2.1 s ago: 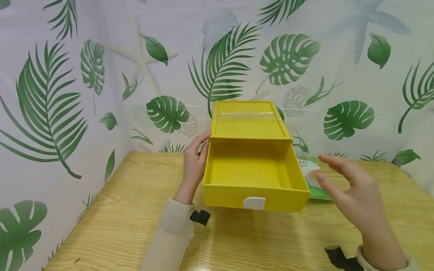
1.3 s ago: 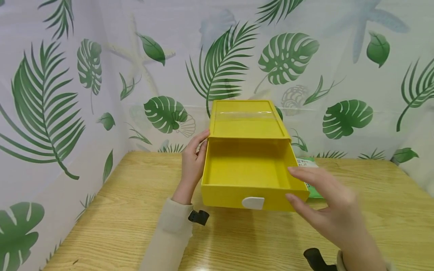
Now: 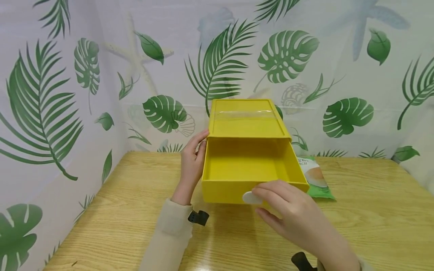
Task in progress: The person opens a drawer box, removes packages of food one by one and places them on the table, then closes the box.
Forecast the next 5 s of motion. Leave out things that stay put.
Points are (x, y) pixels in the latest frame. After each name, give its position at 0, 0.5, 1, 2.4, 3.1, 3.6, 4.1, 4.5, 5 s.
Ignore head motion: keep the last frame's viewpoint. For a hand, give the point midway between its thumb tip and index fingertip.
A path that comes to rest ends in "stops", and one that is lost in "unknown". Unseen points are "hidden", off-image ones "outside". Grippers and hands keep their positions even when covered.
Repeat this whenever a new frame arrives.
yellow top drawer with white tab: (254, 189) (253, 182) (252, 174) (249, 154) (249, 149) stops
right hand: (257, 197) (257, 186) (255, 177) (253, 159) (251, 159) (250, 159) (250, 160) (246, 168) (245, 173)

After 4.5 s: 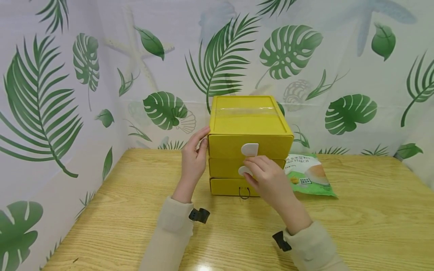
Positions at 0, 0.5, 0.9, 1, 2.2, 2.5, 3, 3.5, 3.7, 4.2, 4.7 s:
yellow middle drawer with white tab: (245, 168) (245, 168) (246, 168) (246, 168) (246, 175) (247, 179) (248, 185) (249, 191) (250, 193) (251, 200) (253, 207)
right hand: (247, 166) (246, 171) (246, 171) (246, 171) (245, 176) (246, 179) (249, 184) (252, 190) (252, 193) (255, 201) (257, 207)

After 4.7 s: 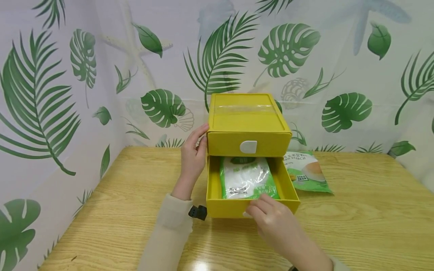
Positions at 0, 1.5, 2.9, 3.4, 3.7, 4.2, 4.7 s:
yellow middle drawer with white tab: (252, 204) (252, 213) stops
green and white sugar bag: (248, 178) (248, 178) (248, 178) (248, 178) (248, 178) (246, 184) (239, 184)
right hand: (256, 204) (253, 215) (261, 189) (263, 181) (265, 182) (264, 184) (260, 182)

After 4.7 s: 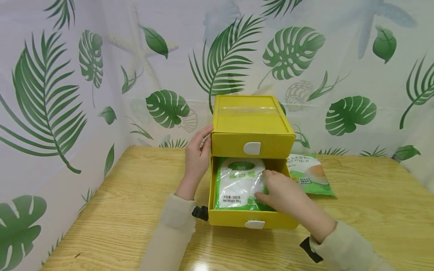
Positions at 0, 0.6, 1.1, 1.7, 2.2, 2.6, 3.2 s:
green and white sugar bag: (243, 184) (240, 185) (240, 185) (243, 183) (250, 185) (257, 185) (286, 180)
right hand: (263, 183) (261, 187) (258, 184) (262, 173) (267, 174) (274, 172) (303, 166)

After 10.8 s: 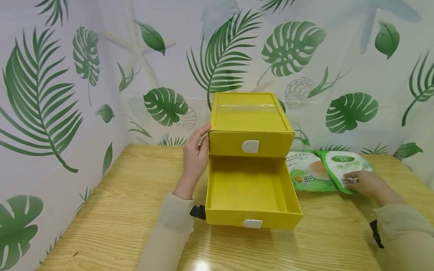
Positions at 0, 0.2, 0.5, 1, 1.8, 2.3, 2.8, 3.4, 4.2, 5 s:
yellow middle drawer with white tab: (253, 212) (253, 212) (253, 212) (253, 212) (253, 212) (253, 212) (253, 212) (253, 213) (249, 191) (248, 178)
right hand: (339, 178) (340, 178) (339, 172) (341, 169) (306, 171) (283, 183) (255, 226) (253, 222) (251, 194) (250, 180)

